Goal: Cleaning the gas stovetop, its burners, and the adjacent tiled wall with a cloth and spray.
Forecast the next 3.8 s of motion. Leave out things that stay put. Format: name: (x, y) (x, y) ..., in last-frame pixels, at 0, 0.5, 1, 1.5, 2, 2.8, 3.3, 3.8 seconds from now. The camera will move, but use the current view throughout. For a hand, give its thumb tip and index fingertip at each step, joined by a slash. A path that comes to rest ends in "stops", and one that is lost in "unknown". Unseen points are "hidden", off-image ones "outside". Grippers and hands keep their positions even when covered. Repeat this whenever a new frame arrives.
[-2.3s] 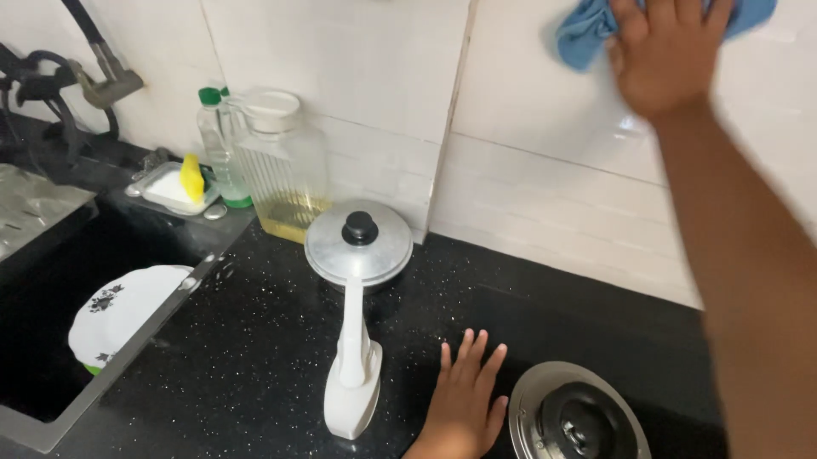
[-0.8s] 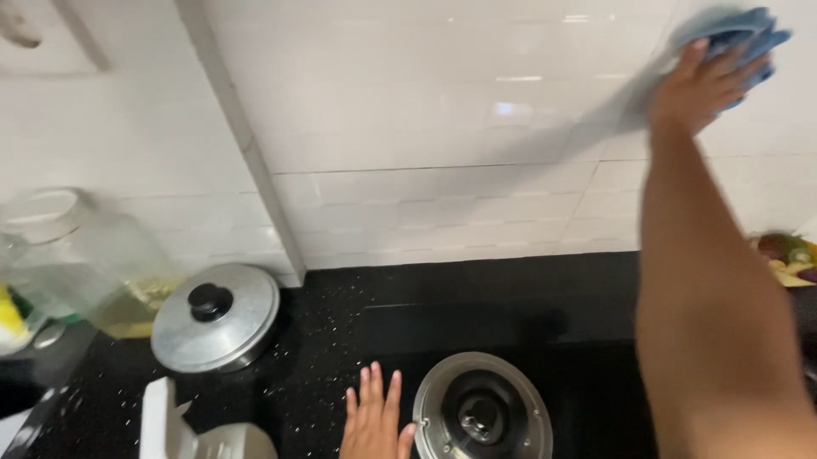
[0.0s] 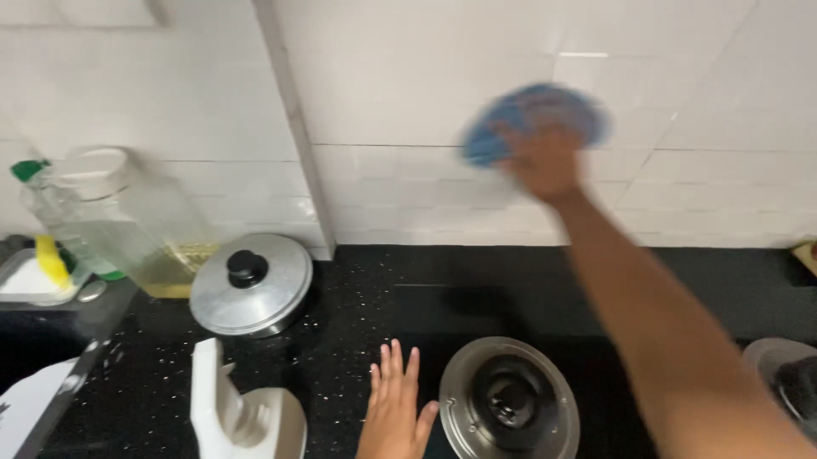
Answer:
blue cloth: (534, 122) (539, 161) (412, 209) (638, 230) (418, 238) (581, 260) (717, 420) outside
left hand: (436, 402)/(410, 350) (446, 405)/(414, 352) (441, 395)/(411, 343) (432, 393)/(405, 344) (439, 383)/(409, 331) (434, 383)/(409, 334) (443, 377)/(419, 331) outside
right hand: (497, 168)/(494, 126) (505, 168)/(544, 144) (397, 256)/(382, 220) (599, 239)/(628, 215) (390, 263)/(403, 232) (581, 273)/(577, 269) (762, 397)/(739, 367) outside

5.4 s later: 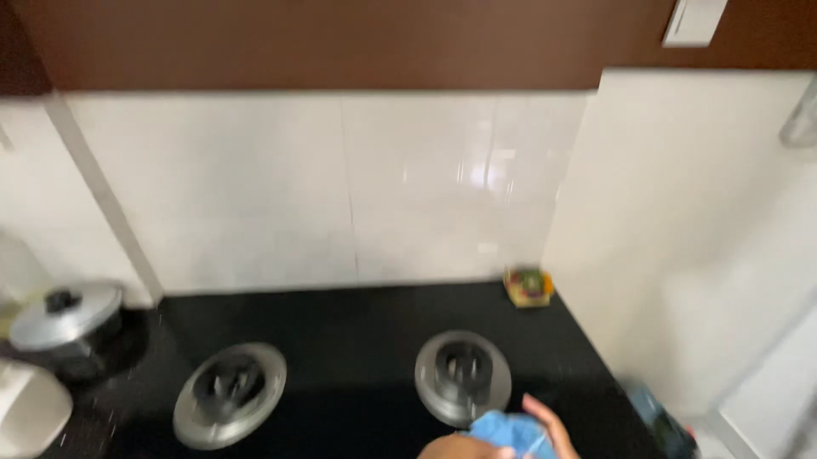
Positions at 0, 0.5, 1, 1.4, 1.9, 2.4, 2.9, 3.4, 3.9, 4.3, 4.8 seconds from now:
blue cloth: (511, 436) (559, 166) (436, 143) (339, 125) (439, 164) (523, 202) (322, 234) (508, 226) (505, 217) (492, 262) (435, 221)
right hand: (531, 438)/(529, 404) (573, 169)/(589, 151) unknown

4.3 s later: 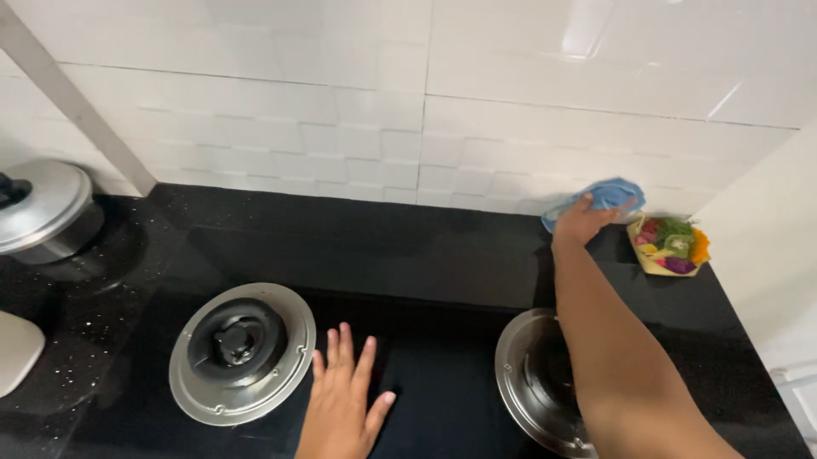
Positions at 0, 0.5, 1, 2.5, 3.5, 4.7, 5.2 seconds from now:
blue cloth: (597, 201) (538, 134) (522, 168) (430, 218) (372, 222) (648, 345) outside
left hand: (393, 393)/(368, 336) (402, 387)/(380, 331) (397, 395)/(375, 335) (399, 387)/(377, 330) (399, 383)/(377, 328) outside outside
right hand: (590, 193)/(642, 194) (542, 100)/(612, 101) (521, 189)/(478, 182) (401, 237)/(402, 220) (348, 245)/(344, 219) (625, 366)/(611, 335) outside

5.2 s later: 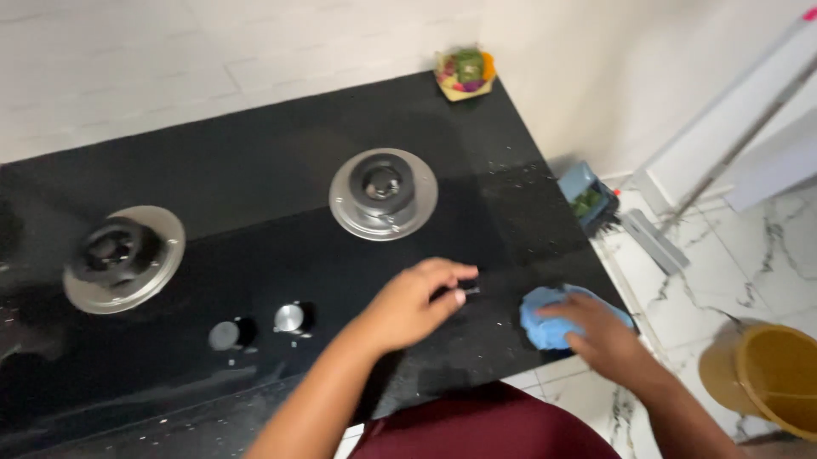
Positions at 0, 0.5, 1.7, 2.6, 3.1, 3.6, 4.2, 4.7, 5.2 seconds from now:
blue cloth: (569, 317) (554, 257) (489, 115) (485, 110) (495, 116) stops
woven tray of colorful flowers: (465, 73) (465, 73) (472, 78) (468, 75) (464, 65) (443, 79) (451, 96) (458, 106) (435, 96)
small green leaf square: (468, 70) (468, 70) (480, 67) (502, 90) (502, 90) (502, 93) (503, 95) (492, 75) (432, 86)
left hand: (461, 297)/(473, 270) (452, 129)/(454, 116) (450, 99)/(450, 93) (442, 97)/(443, 94) (439, 89)/(436, 85) (419, 104)/(416, 99) (429, 117)/(427, 114) (435, 124)/(434, 121) (416, 118)/(413, 113)
right hand: (567, 335)/(543, 308) (527, 277)/(519, 237) (459, 138)/(453, 110) (459, 130)/(455, 107) (467, 141)/(461, 114) (499, 116)/(505, 109) (500, 111)/(506, 102) (499, 89)/(502, 83) (489, 97)/(485, 88)

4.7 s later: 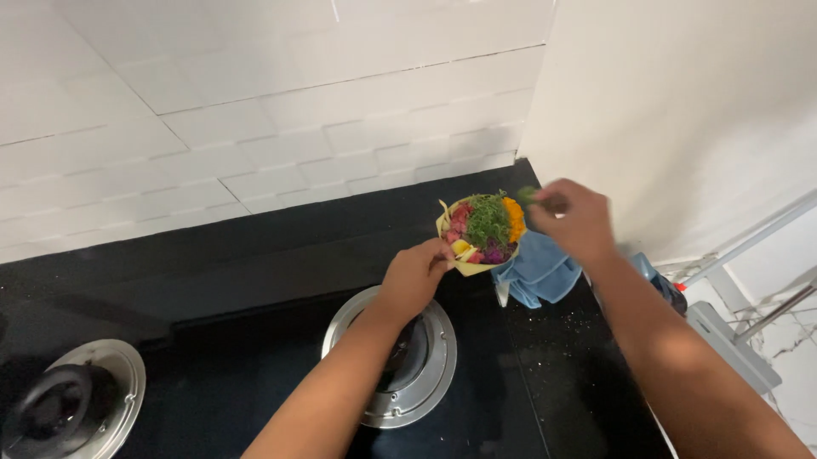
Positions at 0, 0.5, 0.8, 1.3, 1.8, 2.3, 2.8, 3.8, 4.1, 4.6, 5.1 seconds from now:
blue cloth: (539, 268) (539, 268) (524, 232) (545, 198) (549, 239) (578, 311) outside (544, 331) (532, 296) outside outside
woven tray of colorful flowers: (481, 232) (450, 225) (440, 216) (448, 211) (489, 189) (498, 200) (491, 199) stops
small green leaf square: (527, 196) (443, 226) (430, 219) (441, 211) (483, 191) (491, 198) (490, 192) (490, 192) (490, 192) (490, 192) hidden
left hand: (450, 262)/(448, 256) (424, 260)/(420, 253) (409, 256)/(404, 251) (422, 245)/(417, 239) (468, 216)/(462, 210) (482, 240)/(478, 205) outside outside outside outside outside
right hand: (536, 208)/(540, 198) (523, 226)/(517, 212) (483, 232)/(478, 208) (526, 185)/(533, 168) (549, 227)/(566, 226) (560, 297)/(581, 273) outside (492, 299)/(490, 263) (484, 269)/(485, 251) outside outside

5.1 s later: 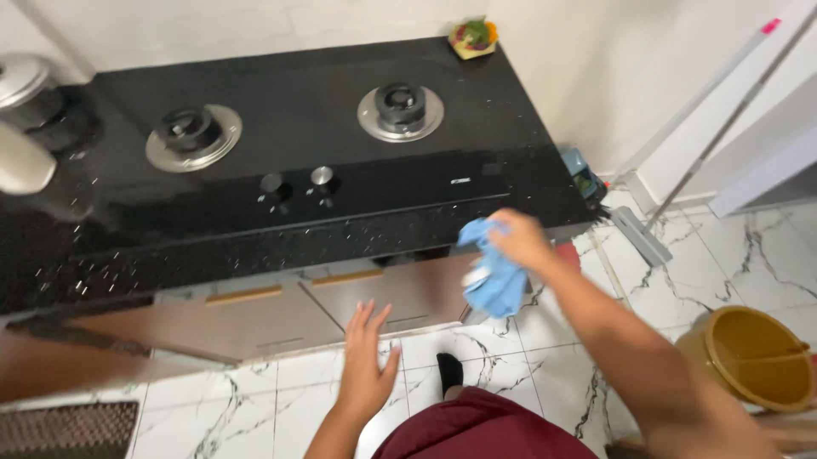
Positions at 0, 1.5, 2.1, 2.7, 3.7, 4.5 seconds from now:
blue cloth: (493, 268) (358, 224) (144, 268) (52, 274) (137, 182) (184, 102)
white spray bottle: (19, 161) (19, 161) (19, 161) (19, 161) outside (82, 255)
left hand: (397, 349)/(385, 311) outside (68, 367)/(29, 334) (20, 190)/outside outside (56, 261)/(58, 257)
right hand: (493, 232)/(495, 221) (357, 225)/(349, 205) (145, 290)/(128, 260) (55, 291)/(36, 262) (121, 163)/(140, 138) (162, 88)/(182, 72)

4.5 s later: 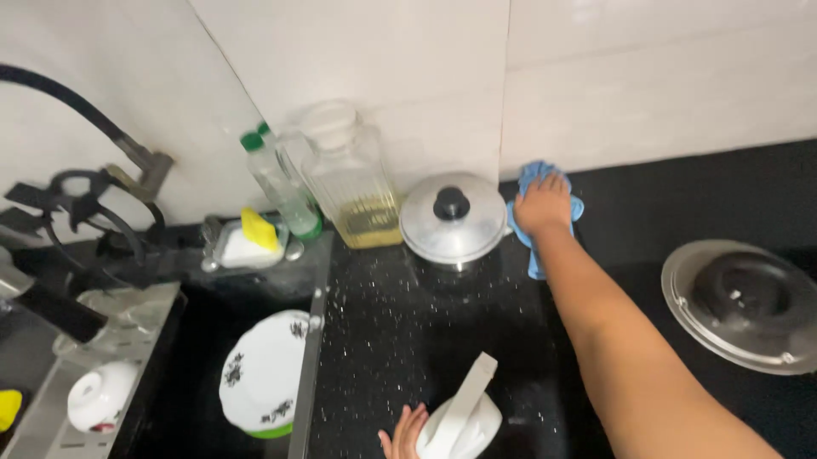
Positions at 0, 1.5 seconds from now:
blue cloth: (543, 210) outside
white spray bottle: (460, 418) (445, 377)
left hand: (440, 431)/(420, 413) (439, 435)/(400, 404)
right hand: (518, 195)/(539, 173) outside

